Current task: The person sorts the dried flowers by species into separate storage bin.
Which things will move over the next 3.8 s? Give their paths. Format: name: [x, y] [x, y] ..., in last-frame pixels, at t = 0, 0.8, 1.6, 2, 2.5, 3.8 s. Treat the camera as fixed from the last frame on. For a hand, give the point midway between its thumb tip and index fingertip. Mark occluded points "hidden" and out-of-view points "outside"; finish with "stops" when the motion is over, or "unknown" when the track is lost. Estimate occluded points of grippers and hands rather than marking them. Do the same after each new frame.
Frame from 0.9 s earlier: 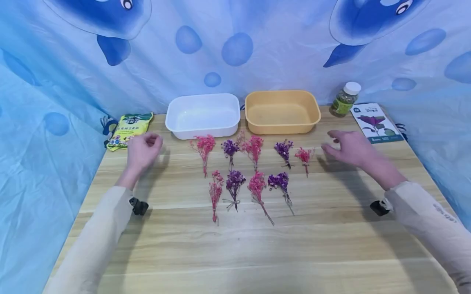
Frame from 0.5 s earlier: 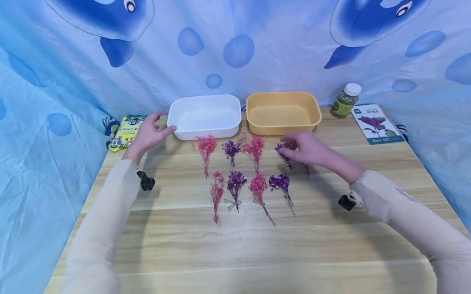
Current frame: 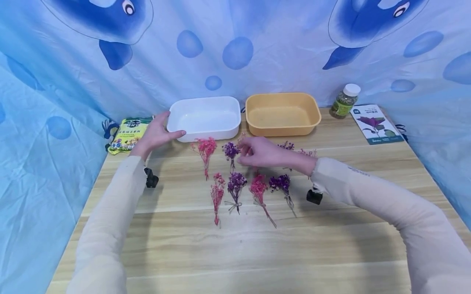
pink dried flower sprig: [206, 152] [206, 152] [203, 150] [202, 149] [204, 141] [203, 100]
right hand: [233, 156] [200, 149] [202, 152] [202, 152] [199, 143] [202, 107]

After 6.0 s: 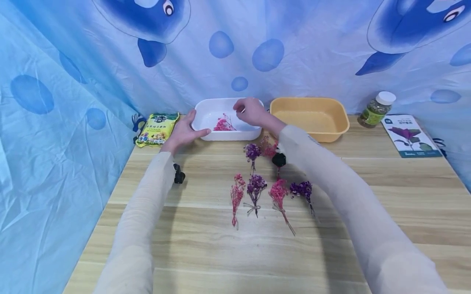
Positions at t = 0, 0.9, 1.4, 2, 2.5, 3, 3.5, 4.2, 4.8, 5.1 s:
pink dried flower sprig: [269, 149] [269, 149] [269, 149] [280, 153] [282, 153] [286, 151] [290, 146] [278, 134] [255, 114] [246, 108]
right hand: [232, 111] [282, 147] [277, 153] [273, 153] [275, 151] [277, 149] [281, 145] [272, 132] [253, 115] [245, 111]

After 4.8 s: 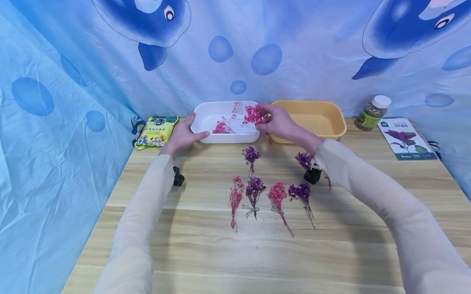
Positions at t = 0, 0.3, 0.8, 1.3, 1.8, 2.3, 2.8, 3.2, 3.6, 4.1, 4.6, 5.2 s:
pink dried flower sprig: [254, 117] [245, 111] [235, 110] [232, 112] [230, 119] [234, 124] stops
right hand: [252, 118] [243, 114] [234, 112] [231, 115] [229, 116] [232, 112] [249, 105] [275, 111] [307, 122] [333, 142] [340, 165] [330, 167]

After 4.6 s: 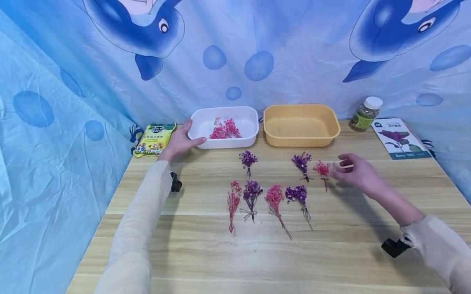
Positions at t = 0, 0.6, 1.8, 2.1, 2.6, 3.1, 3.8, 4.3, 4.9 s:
small pink dried flower sprig: [323, 172] [322, 170] [325, 168] [326, 162] [319, 152] [294, 138] [257, 123] [243, 114] [237, 117]
right hand: [334, 166] [325, 169] [324, 170] [323, 163] [315, 153] [291, 138] [253, 124] [239, 116] [235, 117]

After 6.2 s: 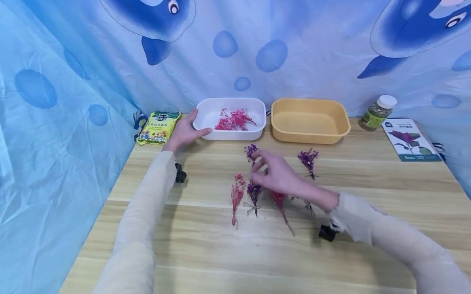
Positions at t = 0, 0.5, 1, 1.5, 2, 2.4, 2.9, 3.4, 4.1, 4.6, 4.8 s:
slender pink dried flower sprig: [237, 195] [237, 195] [232, 194] [226, 193] [227, 193] [228, 184] [237, 159] [239, 139] [223, 118] [219, 122] [223, 117]
right hand: [246, 166] [234, 197] [224, 196] [221, 201] [221, 199] [221, 189] [230, 163] [233, 141] [223, 119] stops

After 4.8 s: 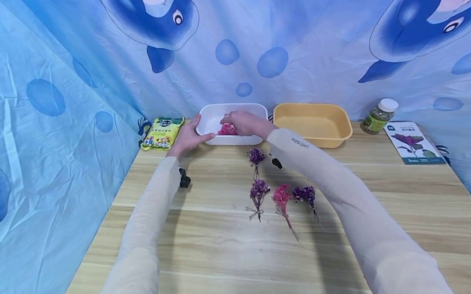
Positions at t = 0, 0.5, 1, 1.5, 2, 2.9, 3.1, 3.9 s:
pink dried flower sprig with twine: [283, 200] [283, 200] [283, 200] [283, 200] [285, 199] [281, 199] [283, 199] [292, 184]
right hand: [223, 126] [243, 123] [276, 170] [284, 202] [281, 206] [279, 205] [281, 204] [290, 191]

